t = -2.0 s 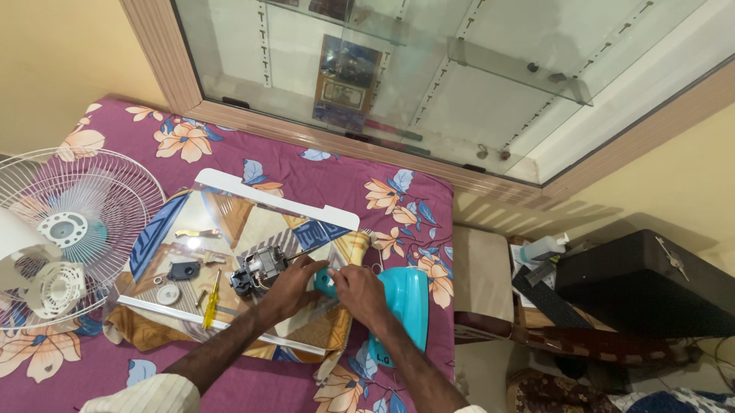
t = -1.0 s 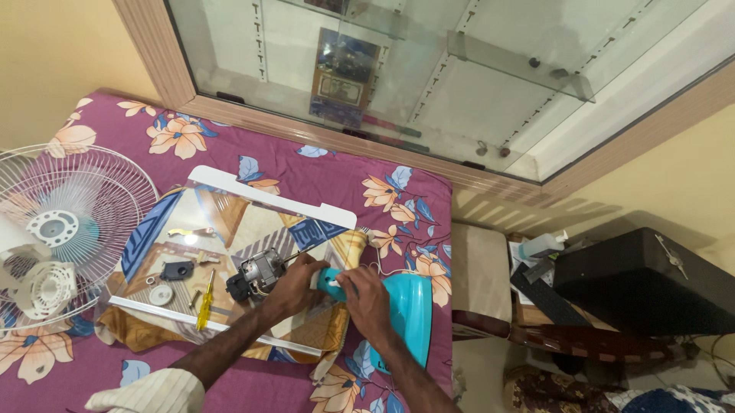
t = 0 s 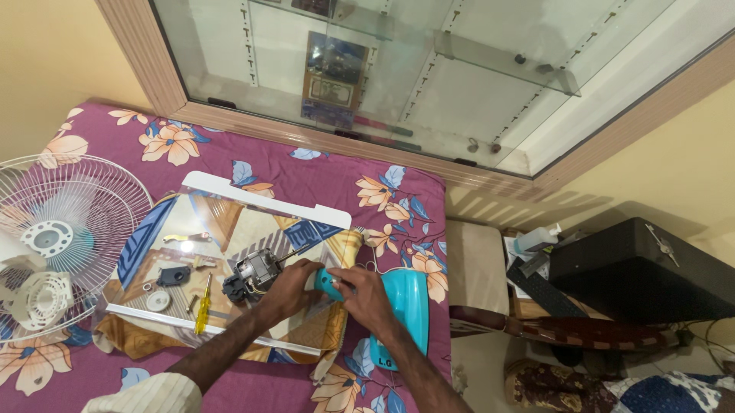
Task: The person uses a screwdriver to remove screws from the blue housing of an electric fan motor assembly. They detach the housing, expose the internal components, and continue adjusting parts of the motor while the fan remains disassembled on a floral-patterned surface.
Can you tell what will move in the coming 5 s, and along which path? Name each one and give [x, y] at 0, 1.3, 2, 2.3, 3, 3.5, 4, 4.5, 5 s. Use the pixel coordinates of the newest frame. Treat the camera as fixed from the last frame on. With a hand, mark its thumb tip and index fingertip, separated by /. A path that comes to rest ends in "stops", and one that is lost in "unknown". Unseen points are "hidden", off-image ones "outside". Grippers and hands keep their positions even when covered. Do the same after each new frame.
right hand: [334, 285]/[329, 268] [325, 291]/[327, 279] [335, 298]/[321, 275] [331, 272]/[348, 270] [331, 288]/[341, 276] [350, 292]/[336, 256] [360, 298]/[347, 260] [335, 291]/[329, 262] [348, 299]/[319, 281]

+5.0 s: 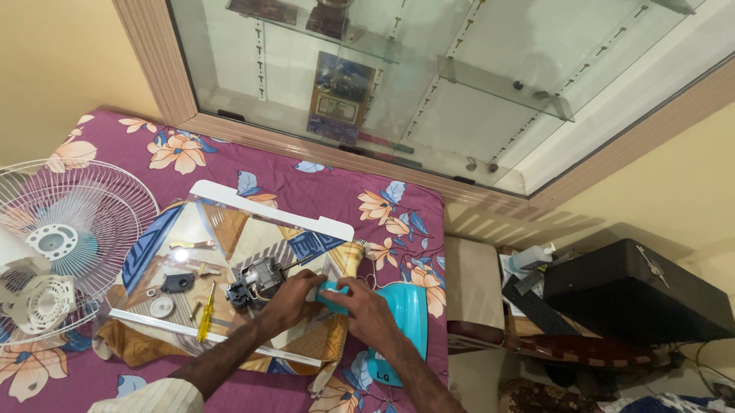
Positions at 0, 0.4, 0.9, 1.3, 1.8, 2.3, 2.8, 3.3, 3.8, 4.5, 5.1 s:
right hand: [350, 311]/[323, 292] [328, 296]/[347, 308] [348, 304]/[327, 291] [330, 284]/[343, 296] [328, 297]/[332, 285] [332, 305]/[332, 282] [333, 286]/[343, 299] [331, 286]/[339, 309] [340, 294]/[334, 290] [341, 313]/[327, 309] [329, 293]/[335, 300]

